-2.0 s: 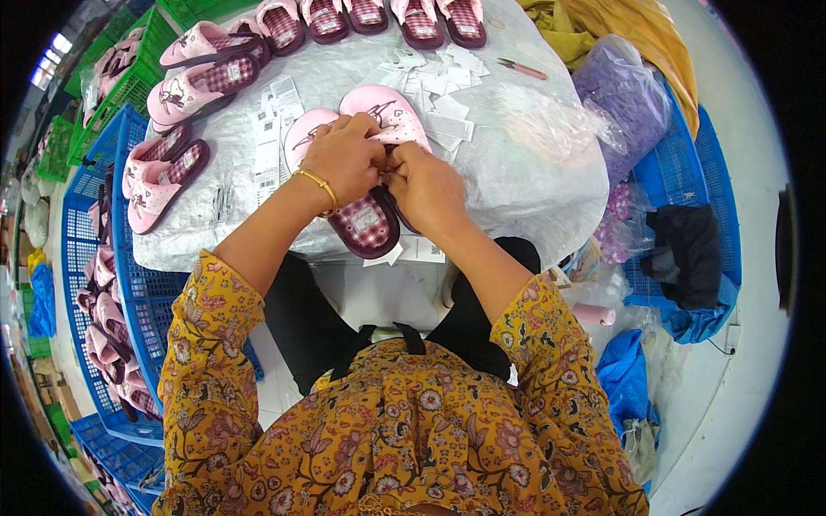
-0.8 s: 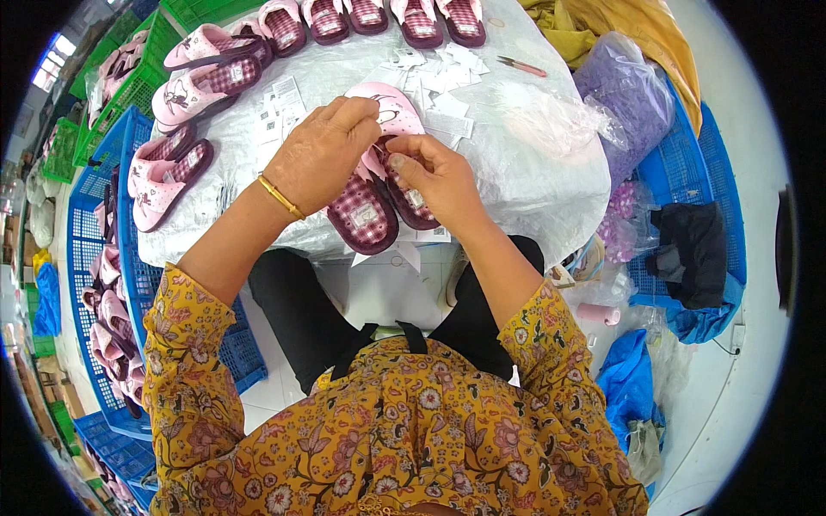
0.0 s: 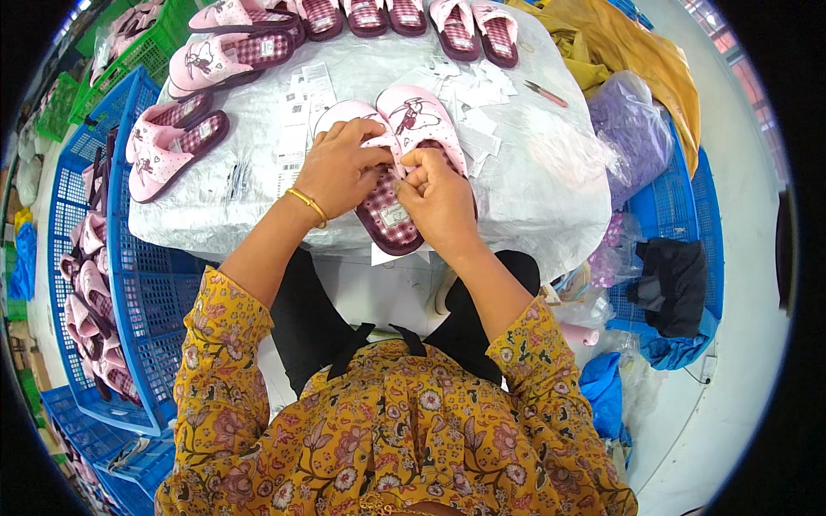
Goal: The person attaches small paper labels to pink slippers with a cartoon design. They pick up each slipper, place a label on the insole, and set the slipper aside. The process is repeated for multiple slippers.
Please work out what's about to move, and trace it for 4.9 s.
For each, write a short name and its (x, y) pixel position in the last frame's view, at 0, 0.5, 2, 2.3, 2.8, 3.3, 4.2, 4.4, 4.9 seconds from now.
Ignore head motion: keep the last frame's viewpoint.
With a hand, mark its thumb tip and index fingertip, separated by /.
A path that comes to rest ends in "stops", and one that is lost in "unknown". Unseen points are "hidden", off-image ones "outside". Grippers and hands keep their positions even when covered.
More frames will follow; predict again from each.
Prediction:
bunch of white and pink hang tags: (398, 254) (398, 254) (396, 252) (396, 256) (451, 198) (438, 201) (429, 194) (426, 193) (431, 175)
left hand: (370, 172)/(386, 161) (371, 172)/(389, 163) (369, 151)/(364, 147) (367, 153)/(362, 151) (368, 159)/(368, 156) (382, 160)/(383, 157) (398, 163)/(406, 155) (400, 165)/(406, 157) (415, 161)/(422, 161)
right hand: (402, 187)/(408, 168) (402, 191)/(407, 171) (413, 266)/(425, 234) (428, 258)/(428, 243) (476, 209)/(491, 178) (484, 217)/(482, 198) (474, 207)/(474, 197) (474, 206)/(475, 196) (487, 188)/(484, 181)

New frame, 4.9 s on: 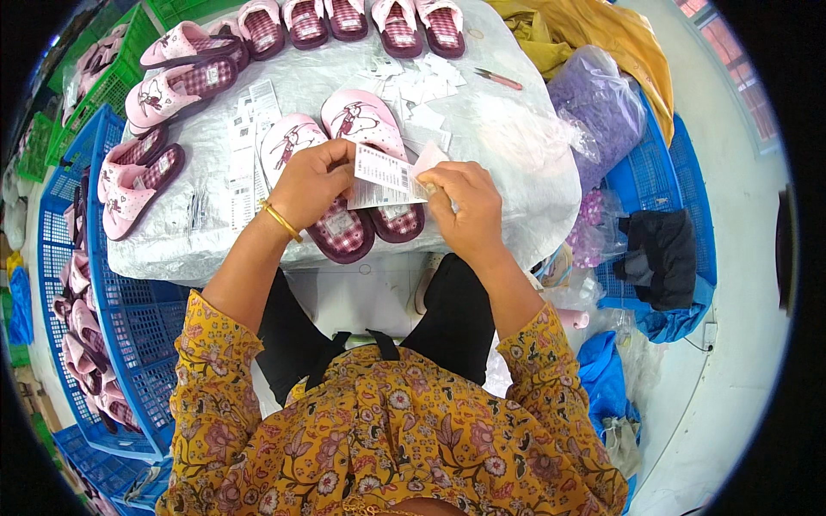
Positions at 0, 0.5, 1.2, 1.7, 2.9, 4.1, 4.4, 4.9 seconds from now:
bunch of white and pink hang tags: (391, 178) (401, 193) (399, 201) (394, 189) (363, 234) (353, 236) (353, 240) (362, 228)
left hand: (359, 169)/(367, 167) (361, 181)/(366, 179) (352, 176)/(359, 173) (353, 199)/(355, 200) (348, 189)/(356, 187) (356, 200)/(354, 192) (357, 204)/(353, 198) (354, 221)/(341, 194)
right hand: (436, 186)/(430, 179) (441, 211)/(446, 196) (440, 199)/(437, 191) (421, 158)/(415, 152) (409, 227)/(407, 216) (381, 200)/(377, 189) (377, 205)/(375, 197) (382, 216)/(390, 175)

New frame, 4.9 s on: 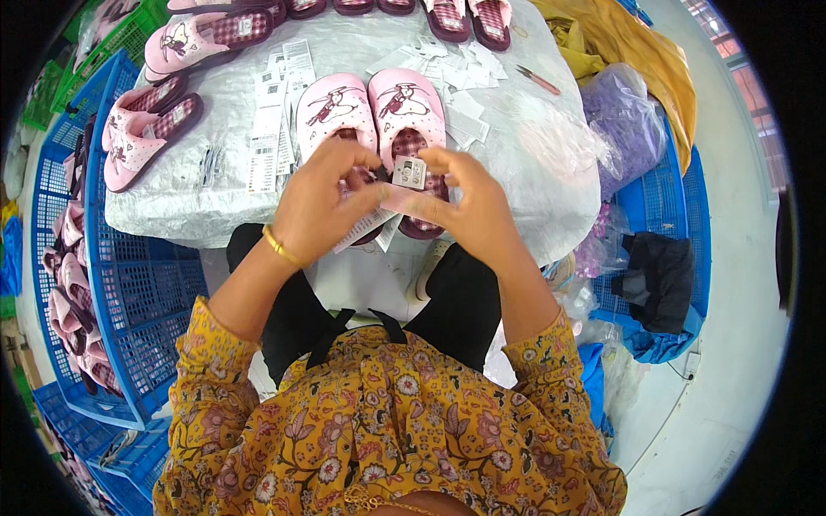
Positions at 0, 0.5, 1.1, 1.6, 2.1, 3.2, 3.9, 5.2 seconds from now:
pair of pink cartoon slippers: (374, 147) (374, 147) (374, 147) (374, 147) (374, 147) (380, 134) (311, 156) (61, 319)
bunch of white and pink hang tags: (391, 206) (393, 188) (392, 177) (392, 167) (393, 176) (372, 181) (323, 232) hidden
left hand: (384, 197)/(374, 168) (355, 206)/(362, 173) (342, 193)/(346, 164) (331, 189)/(337, 169) (332, 191)/(341, 173) (341, 169)/(320, 141) (265, 211)/(208, 188) (130, 139)/(120, 131)
right hand: (415, 197)/(428, 156) (422, 195)/(417, 148) (421, 185)/(419, 149) (428, 185)/(434, 144) (436, 189)/(448, 152) (385, 134)/(390, 104) (324, 155)/(308, 136) (308, 244)/(307, 225)

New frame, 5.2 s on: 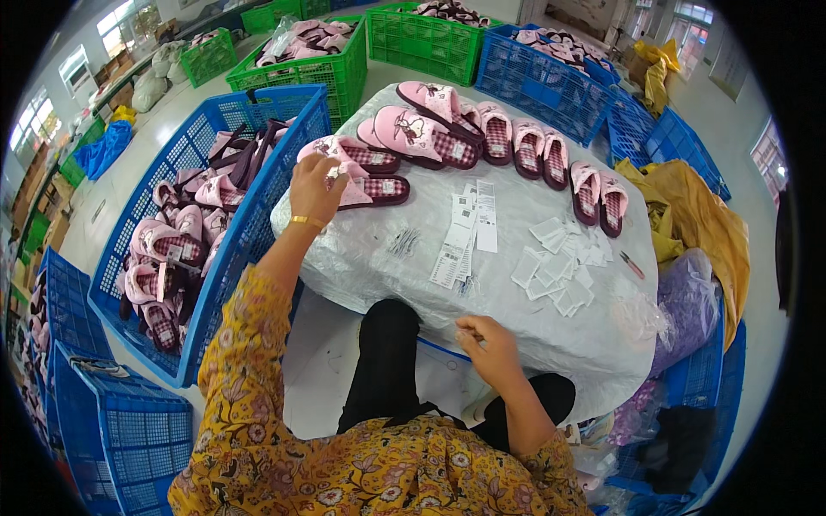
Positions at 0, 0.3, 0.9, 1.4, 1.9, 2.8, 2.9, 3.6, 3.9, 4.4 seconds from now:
pair of pink slippers with plaid insoles: (356, 173) (352, 175) (370, 204) (507, 257) (513, 252) stops
left hand: (343, 176)/(336, 163) (365, 179)/(354, 155) (354, 185)/(362, 171) (504, 237)/(511, 234) (484, 271)/(505, 257) (423, 238)/(428, 223) (422, 242)/(426, 227) (443, 259)/(450, 246) (509, 289)/(518, 282) (544, 312)/(552, 306)
right hand: (457, 335)/(459, 322) (491, 359)/(493, 347) (496, 362)/(498, 352) (546, 354)/(549, 345) (614, 265)/(623, 255) (624, 280)/(629, 272) (625, 285)/(630, 278) (624, 338)/(643, 322) (614, 396)/(622, 394) (471, 479)/(472, 479)

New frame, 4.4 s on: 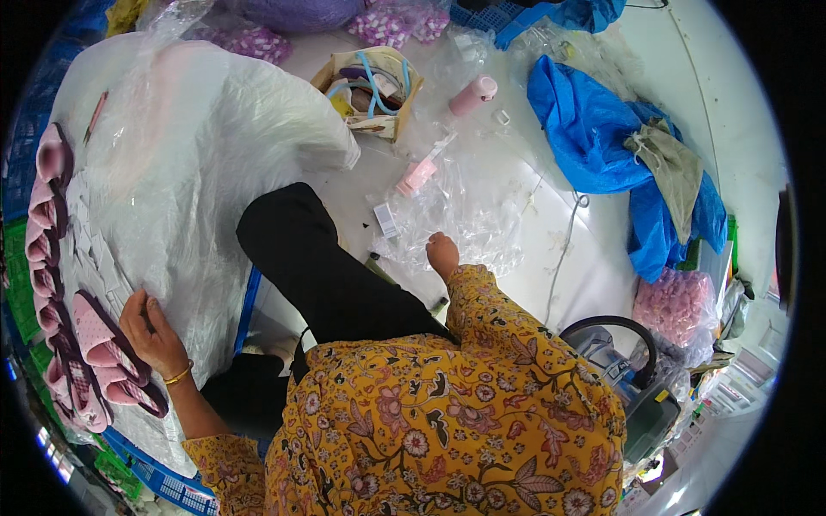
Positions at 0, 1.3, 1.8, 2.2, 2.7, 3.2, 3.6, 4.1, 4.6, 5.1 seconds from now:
stack of pink paper tags: (417, 177) (420, 178) (428, 187) (420, 190) (418, 185) (349, 215) (255, 299) (236, 347) (205, 362) (207, 367)
clear plastic wrapper: (417, 177) (420, 183) (428, 191) (420, 193) (417, 189) (354, 211) (275, 271) (257, 310) (231, 319) (235, 323)
left hand: (147, 303)/(138, 293) (140, 323)/(134, 316) (143, 314)/(136, 306) (157, 286)/(138, 276) (382, 214)/(372, 169) (357, 238)/(335, 190) (277, 286)/(288, 245) (264, 326)/(260, 281) (241, 340)/(238, 291) (238, 322)/(237, 287)
right hand: (427, 242)/(429, 237) (408, 187)/(439, 172) (419, 193)/(434, 175) (425, 190)/(428, 177) (431, 189)/(427, 179) (375, 189)/(357, 187) (326, 226)/(315, 198) (259, 283)/(248, 250) (233, 299)/(217, 266) (231, 313)/(215, 284)

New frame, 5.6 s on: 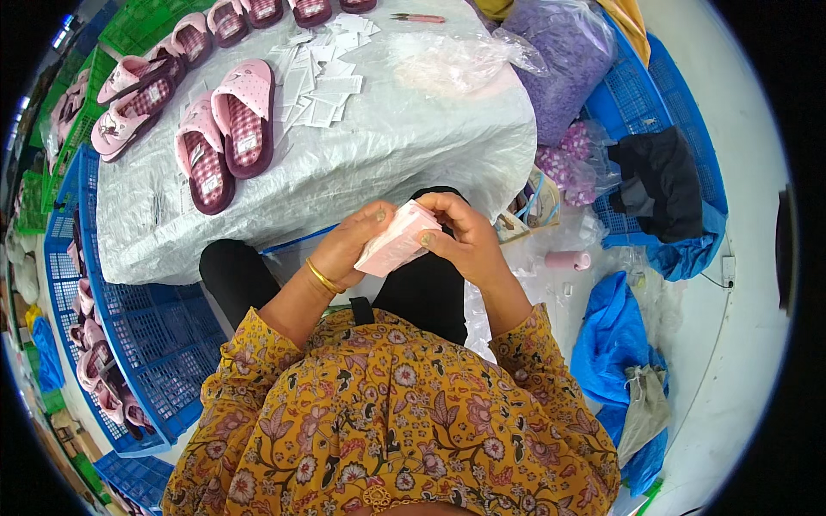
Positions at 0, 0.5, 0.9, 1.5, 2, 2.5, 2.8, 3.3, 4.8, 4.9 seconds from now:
stack of pink paper tags: (398, 237) (401, 246) (394, 246) (395, 236) (408, 214) (430, 110) (426, 74) (403, 57) (376, 66) (374, 65)
clear plastic wrapper: (391, 240) (392, 249) (384, 247) (384, 238) (363, 247) (352, 258) (347, 263) (334, 231) hidden hidden
left hand: (383, 209)/(402, 219) (384, 220)/(399, 230) (375, 219)/(381, 228) (387, 214)/(399, 219) (376, 262)/(371, 256) (357, 259)/(353, 262) (348, 239)/(343, 258) (345, 187)/(354, 181) (376, 43)/(376, 41) (369, 31)/(370, 28)
right hand: (420, 236)/(418, 207) (417, 245)/(419, 216) (413, 242)/(412, 213) (410, 227)/(410, 202) (431, 199)/(428, 181) (456, 94)/(452, 83) (444, 59)/(442, 52) (426, 36)/(422, 37) (500, 166)/(507, 151) (493, 168)/(499, 152)

